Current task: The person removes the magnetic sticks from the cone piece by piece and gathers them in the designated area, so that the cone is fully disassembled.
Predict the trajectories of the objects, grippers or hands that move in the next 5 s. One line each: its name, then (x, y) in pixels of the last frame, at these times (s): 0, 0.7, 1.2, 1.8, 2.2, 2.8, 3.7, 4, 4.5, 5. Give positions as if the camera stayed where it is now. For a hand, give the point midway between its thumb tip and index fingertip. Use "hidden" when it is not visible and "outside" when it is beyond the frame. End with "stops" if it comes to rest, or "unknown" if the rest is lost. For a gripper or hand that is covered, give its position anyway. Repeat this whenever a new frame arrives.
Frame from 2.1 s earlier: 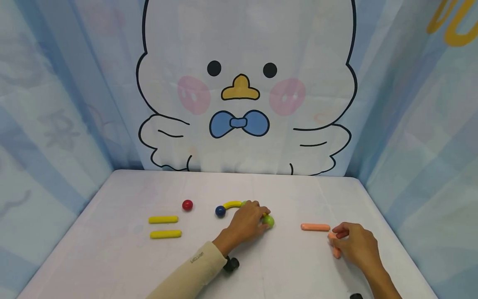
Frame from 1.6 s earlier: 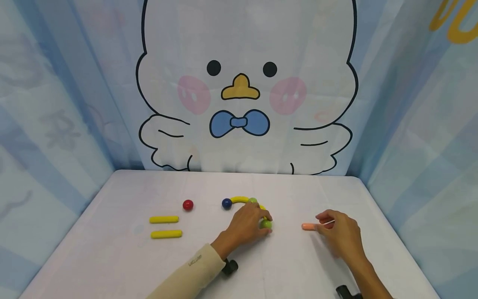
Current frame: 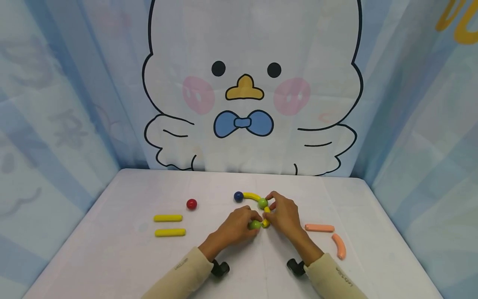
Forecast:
green magnetic ball: (255, 225) (225, 212) (194, 200) (174, 202) stops
curved yellow magnetic stick: (267, 216) (268, 216) (268, 217) (268, 217) (268, 217) (268, 218) (265, 224) (265, 227) (286, 229) (314, 237)
green magnetic ball: (263, 203) (263, 203) (262, 204) (262, 204) (262, 204) (262, 203) (258, 210) stops
left hand: (261, 225) (230, 212) (198, 200) (180, 200) (180, 200) (213, 198) (260, 210) stops
right hand: (266, 206) (266, 206) (266, 206) (266, 206) (265, 207) (267, 211) (264, 218) (264, 219) (284, 221) (311, 230)

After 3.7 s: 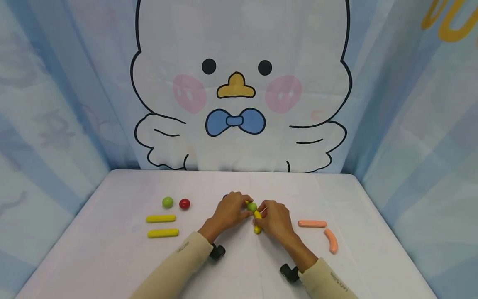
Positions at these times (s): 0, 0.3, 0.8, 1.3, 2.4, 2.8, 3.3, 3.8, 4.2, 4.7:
curved yellow magnetic stick: (258, 222) (259, 224) (279, 226) (306, 233) (318, 243) (318, 241) stops
green magnetic ball: (252, 208) (251, 208) (250, 208) (249, 210) (245, 211) (242, 212) (241, 214) (242, 215) (237, 214) (216, 207)
dark blue magnetic ball: (226, 197) (226, 196) (226, 195) (227, 194) (245, 189) (245, 190) (246, 192) stops
left hand: (254, 207) (253, 207) (252, 208) (252, 208) (251, 211) (248, 211) (248, 214) (248, 215) (243, 214) (221, 207)
right hand: (257, 216) (258, 217) (277, 219) (304, 226) (311, 223) (282, 212) (255, 198) (249, 195) stops

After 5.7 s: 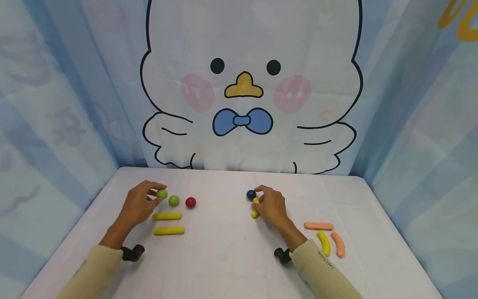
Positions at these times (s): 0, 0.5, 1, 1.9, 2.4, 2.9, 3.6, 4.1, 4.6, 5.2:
curved yellow magnetic stick: (257, 208) (256, 207) (257, 208) (254, 217) (255, 223) (280, 229) (310, 240) stops
dark blue magnetic ball: (251, 195) (250, 195) (250, 195) (243, 205) (242, 208) (242, 209) (242, 209) (241, 208) (236, 207) (190, 192)
left hand: (167, 193) (162, 200) (166, 194) (244, 205) (247, 208) (248, 208) (247, 208) (247, 208) (241, 208) (193, 192)
right hand: (255, 196) (254, 196) (254, 196) (251, 211) (252, 218) (276, 221) (306, 231) (306, 234) (308, 237) (308, 237)

